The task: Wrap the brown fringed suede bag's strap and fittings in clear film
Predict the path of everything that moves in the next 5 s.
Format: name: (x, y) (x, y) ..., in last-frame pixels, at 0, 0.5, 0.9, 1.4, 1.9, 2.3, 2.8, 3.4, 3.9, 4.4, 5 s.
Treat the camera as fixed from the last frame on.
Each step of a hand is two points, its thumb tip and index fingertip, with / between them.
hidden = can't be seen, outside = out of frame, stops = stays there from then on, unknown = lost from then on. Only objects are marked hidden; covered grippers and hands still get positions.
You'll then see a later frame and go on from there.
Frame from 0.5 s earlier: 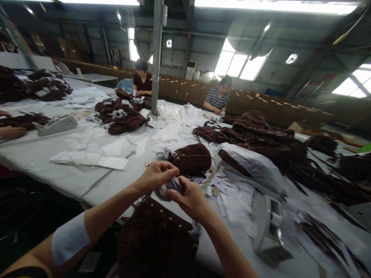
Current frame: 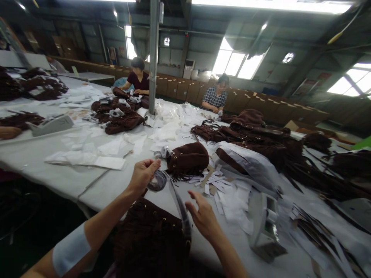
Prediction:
long film-wrapped strap: (157, 180) (163, 187) (162, 203) (156, 208) (142, 202) (154, 197) (156, 204) (161, 204) (153, 216) (158, 205) (166, 213)
left hand: (162, 161)/(159, 169) (158, 163)/(156, 170) (165, 181)/(169, 184) (165, 201)/(168, 192) (149, 181)/(152, 181) (156, 176)/(159, 178) (154, 182)/(159, 183) (160, 177)/(160, 184) (172, 202)/(175, 195) (169, 187)/(168, 191) (171, 193)/(169, 198)
right hand: (185, 200)/(185, 194) (163, 194)/(165, 187) (170, 202)/(170, 204) (173, 201)/(174, 203) (171, 200)/(170, 201) (165, 200)/(166, 194) (160, 202)/(161, 206) (161, 202)/(161, 205) (162, 213)/(164, 216) (187, 196)/(183, 193) (192, 209)/(193, 225)

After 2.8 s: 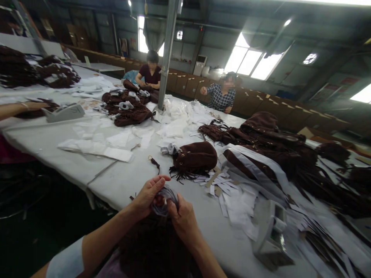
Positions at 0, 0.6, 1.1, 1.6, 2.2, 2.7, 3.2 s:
long film-wrapped strap: (165, 201) (170, 201) (161, 212) (166, 201) (172, 210) (186, 206) (184, 214)
left hand: (165, 179)/(168, 180) (171, 174)/(169, 181) (181, 201)/(183, 193) (179, 185)/(177, 188) (179, 190)/(176, 196) (191, 197)/(187, 197) (189, 200)/(189, 204)
right hand: (169, 199)/(169, 203) (170, 199)/(170, 202) (169, 210)/(171, 213) (195, 196)/(190, 192) (199, 209)/(199, 225) (186, 207)/(190, 196) (184, 211)/(189, 216)

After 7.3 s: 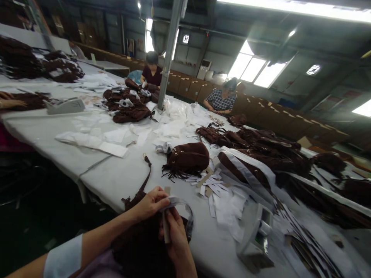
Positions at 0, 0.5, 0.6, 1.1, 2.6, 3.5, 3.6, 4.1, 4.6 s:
long film-wrapped strap: (173, 207) (174, 208) (176, 208) (165, 209) (168, 208) (161, 209) (160, 207) (160, 211) (159, 207)
brown and white cardboard strip: (166, 215) (169, 199) (170, 201) (166, 203) (167, 202) (167, 199) stops
left hand: (171, 201)/(171, 204) (172, 203)/(173, 203) (173, 204)/(170, 209) (167, 202)/(165, 207) (165, 215)/(165, 215) (167, 195)/(160, 203) (167, 193)/(160, 200) (165, 205)/(168, 206) (160, 204)/(164, 205)
right hand: (167, 207)/(165, 207) (170, 206)/(168, 210) (169, 206)/(168, 212) (166, 222)/(169, 209) (170, 216)/(169, 204) (164, 211)/(163, 204) (165, 209)/(164, 204) (167, 208)/(170, 195) (166, 194)/(163, 196)

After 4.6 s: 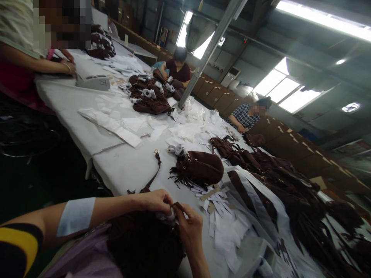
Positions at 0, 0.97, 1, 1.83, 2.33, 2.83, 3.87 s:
brown and white cardboard strip: (175, 208) (171, 211) (171, 211) (172, 208) (167, 209) (165, 208) (170, 209)
left hand: (169, 213)/(172, 214) (170, 203)/(168, 209) (170, 203)/(168, 208) (172, 212)/(173, 210) (167, 212)/(167, 211) (164, 210)/(163, 208) (166, 210)/(167, 208)
right hand: (177, 205)/(173, 205) (175, 217)/(171, 206) (174, 217)/(171, 206) (176, 209)/(174, 204) (226, 240)/(225, 232) unknown

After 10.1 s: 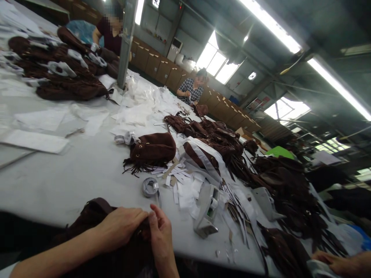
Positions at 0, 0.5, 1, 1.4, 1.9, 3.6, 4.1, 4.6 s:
brown fringed suede bag: (104, 251) (105, 247) (117, 227) (119, 225) (109, 232) hidden (101, 246) (100, 256)
short brown strap with gold buckle: (124, 194) (147, 212) (128, 194) (126, 193) (122, 188) hidden (130, 204) (134, 202)
small piece of clear film: hidden hidden hidden (199, 180) hidden hidden hidden (155, 206)
left hand: (138, 220)/(144, 222) (138, 215)/(138, 220) (126, 196)/(131, 192) (125, 195)/(128, 192) (120, 191)/(125, 189) unknown
right hand: (158, 210)/(153, 206) (156, 205)/(158, 193) (196, 178)/(199, 179) (204, 177)/(203, 180) unknown

